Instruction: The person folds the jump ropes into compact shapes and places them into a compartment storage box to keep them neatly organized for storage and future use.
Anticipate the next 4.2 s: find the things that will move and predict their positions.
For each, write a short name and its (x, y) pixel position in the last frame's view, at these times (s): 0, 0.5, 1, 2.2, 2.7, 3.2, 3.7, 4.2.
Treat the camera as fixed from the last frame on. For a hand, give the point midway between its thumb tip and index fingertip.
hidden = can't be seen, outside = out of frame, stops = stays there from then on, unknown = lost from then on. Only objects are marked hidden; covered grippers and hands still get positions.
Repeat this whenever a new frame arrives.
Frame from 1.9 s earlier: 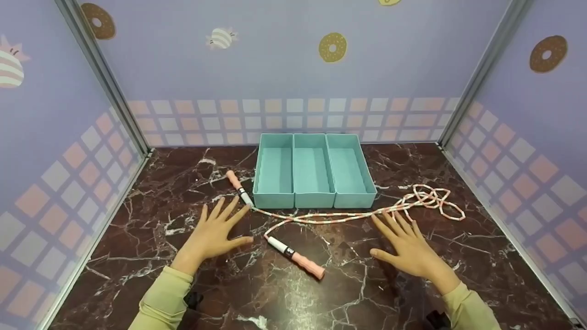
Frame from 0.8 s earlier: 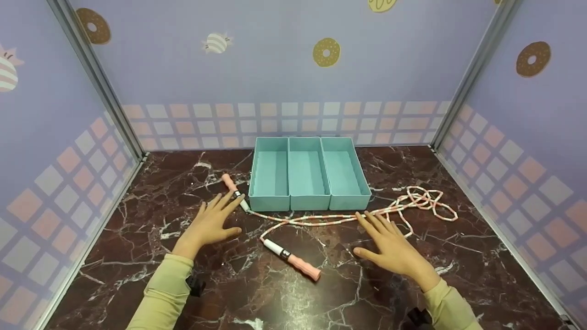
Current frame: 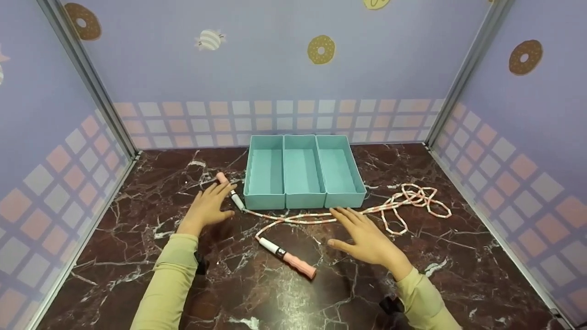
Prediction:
left hand: (232, 194) (231, 189) (229, 186) (228, 192) (225, 196) (223, 198) (222, 204) (223, 208)
right hand: (327, 220) (320, 222) (311, 222) (299, 233) (297, 236) (296, 238) stops

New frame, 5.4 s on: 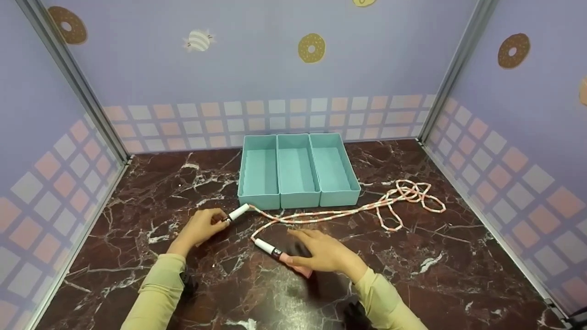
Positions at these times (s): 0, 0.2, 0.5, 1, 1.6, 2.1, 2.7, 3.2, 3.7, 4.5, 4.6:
left hand: (225, 218) (228, 219) (233, 218) (238, 219) (238, 222) (240, 220) (240, 221) (241, 224) stops

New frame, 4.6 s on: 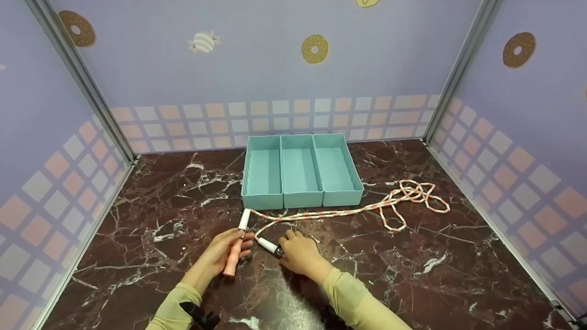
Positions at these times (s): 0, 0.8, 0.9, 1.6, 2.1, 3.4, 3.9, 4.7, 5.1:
left hand: (245, 227) (248, 228) (249, 227) (251, 228) (255, 229) (267, 226) (269, 227) (274, 228) (274, 227)
right hand: (279, 250) (283, 250) (284, 249) (285, 244) (282, 238) (274, 229) stops

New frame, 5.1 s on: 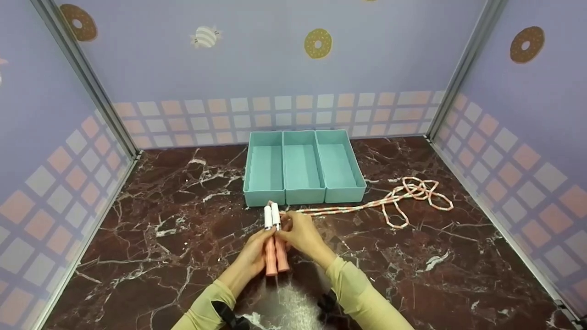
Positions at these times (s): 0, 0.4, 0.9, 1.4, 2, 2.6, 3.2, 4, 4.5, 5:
pink and white jump rope: (323, 211) (322, 211) (322, 210) (322, 211) (304, 215) (301, 207) (305, 204) (299, 211) (300, 219) (300, 220)
left hand: (276, 223) (276, 225) (272, 226) (270, 226) (268, 223) (266, 218) (262, 211) (253, 204) stops
right hand: (276, 225) (275, 227) (279, 224) (288, 217) (293, 210) (297, 207) (304, 206) (299, 210) (298, 217) (299, 218)

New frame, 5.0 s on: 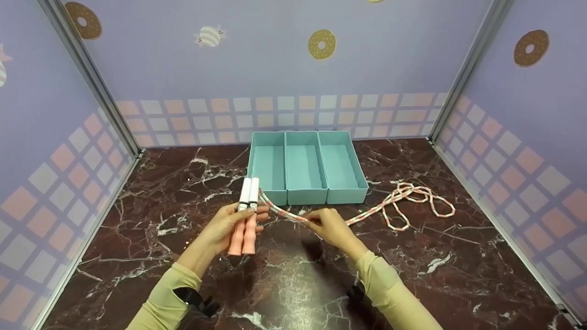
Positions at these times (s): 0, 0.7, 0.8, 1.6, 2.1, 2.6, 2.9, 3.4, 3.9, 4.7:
pink and white jump rope: (302, 220) (297, 227) (296, 228) (283, 227) (281, 231) (286, 238) (286, 238) (289, 240) (291, 238) (303, 243)
left hand: (254, 204) (256, 209) (258, 210) (277, 226) (282, 232) (286, 237) (289, 236) (292, 233) (288, 237) (290, 251)
right hand: (301, 219) (297, 227) (297, 229) (286, 230) (282, 226) (282, 220) (280, 220) (277, 222) (278, 220) (283, 225)

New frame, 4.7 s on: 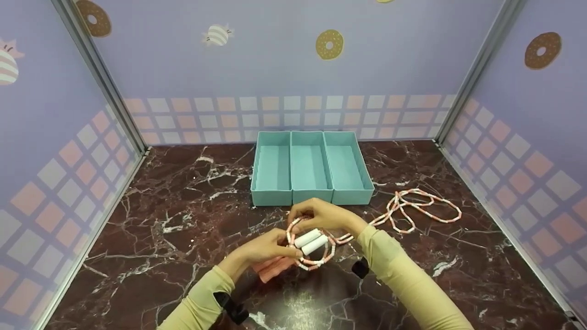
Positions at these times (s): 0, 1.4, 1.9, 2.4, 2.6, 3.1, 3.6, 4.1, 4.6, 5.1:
pink and white jump rope: (308, 244) (293, 216) (292, 213) (293, 216) (294, 217) (298, 224) (308, 234) (313, 243) (317, 248) (324, 241)
left hand: (294, 252) (284, 209) (277, 204) (279, 208) (280, 210) (286, 218) (296, 233) (304, 247) (308, 254) (316, 246)
right hand: (288, 225) (302, 230) (312, 232) (314, 237) (313, 242) (316, 248) (317, 250) (313, 238) (312, 225) (316, 224)

